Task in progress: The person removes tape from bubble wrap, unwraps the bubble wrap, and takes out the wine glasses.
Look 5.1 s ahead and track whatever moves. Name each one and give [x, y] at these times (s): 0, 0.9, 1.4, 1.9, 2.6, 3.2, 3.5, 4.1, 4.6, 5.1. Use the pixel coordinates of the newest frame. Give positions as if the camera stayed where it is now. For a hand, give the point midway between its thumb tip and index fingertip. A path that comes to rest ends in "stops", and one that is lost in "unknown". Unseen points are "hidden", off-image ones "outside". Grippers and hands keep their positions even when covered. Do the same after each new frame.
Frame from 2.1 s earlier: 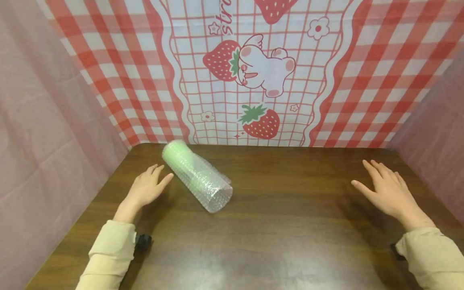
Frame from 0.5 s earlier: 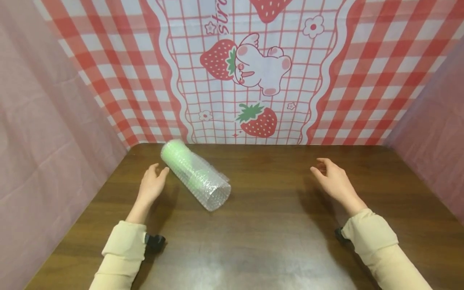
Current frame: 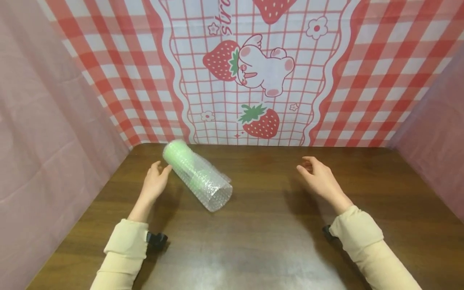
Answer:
left hand: [170, 161] [171, 159] [174, 156] [175, 154] [175, 155] [179, 156] [181, 157] [187, 160] [192, 160] [198, 162]
right hand: [304, 161] [274, 161] [265, 163] [255, 167] [240, 170] [228, 171] [226, 173] [224, 176] stops

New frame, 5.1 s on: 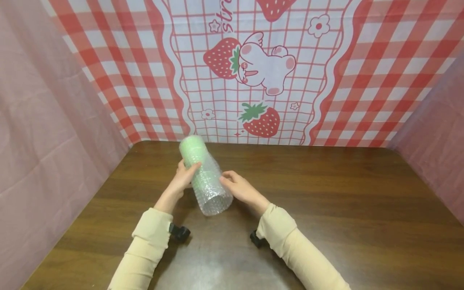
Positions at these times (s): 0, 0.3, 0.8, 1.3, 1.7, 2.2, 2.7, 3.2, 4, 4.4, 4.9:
green wine glass in bubble wrap: [205, 175] [207, 176] [212, 178] [217, 180] [219, 181] [222, 182] [227, 183] [232, 186] [238, 191] [240, 193] [242, 194]
left hand: [197, 160] [198, 161] [204, 163] [209, 165] [211, 166] [215, 166] [219, 168] [224, 170] [231, 173] [234, 175] [235, 176]
right hand: [226, 176] [226, 175] [229, 173] [233, 173] [234, 173] [236, 173] [239, 172] [244, 173] [252, 172] stops

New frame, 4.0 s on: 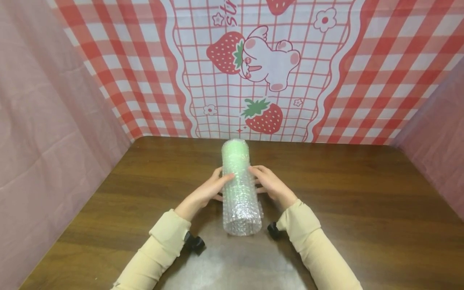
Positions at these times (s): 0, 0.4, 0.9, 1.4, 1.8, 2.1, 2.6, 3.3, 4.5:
green wine glass in bubble wrap: [240, 187] [242, 189] [243, 190] [244, 190] [250, 192] [253, 195] [254, 196] [252, 202] [253, 204]
left hand: [234, 169] [236, 171] [237, 172] [238, 173] [242, 175] [244, 177] [243, 179] [248, 181] [252, 186]
right hand: [254, 168] [256, 167] [257, 167] [258, 168] [263, 168] [267, 169] [271, 169] [269, 169] [266, 173]

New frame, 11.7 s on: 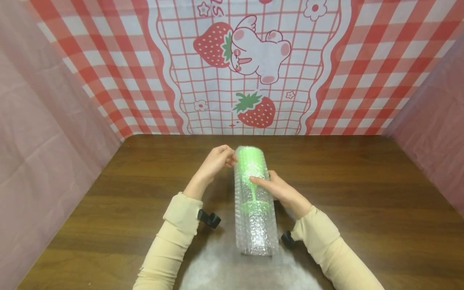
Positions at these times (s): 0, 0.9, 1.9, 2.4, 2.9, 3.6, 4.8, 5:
green wine glass in bubble wrap: [255, 201] [256, 202] [260, 204] [258, 208] [256, 211] stops
left hand: [238, 154] [247, 148] [249, 147] [255, 150] [255, 152] [252, 153] [248, 153] [247, 152]
right hand: [261, 176] [258, 177] [270, 151] [267, 158] [264, 162] stops

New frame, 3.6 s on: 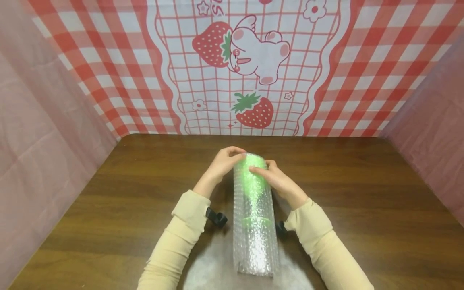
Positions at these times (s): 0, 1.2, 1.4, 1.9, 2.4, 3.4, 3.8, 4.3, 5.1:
left hand: [250, 154] [246, 153] [245, 153] [243, 153] [242, 153] [240, 153] stops

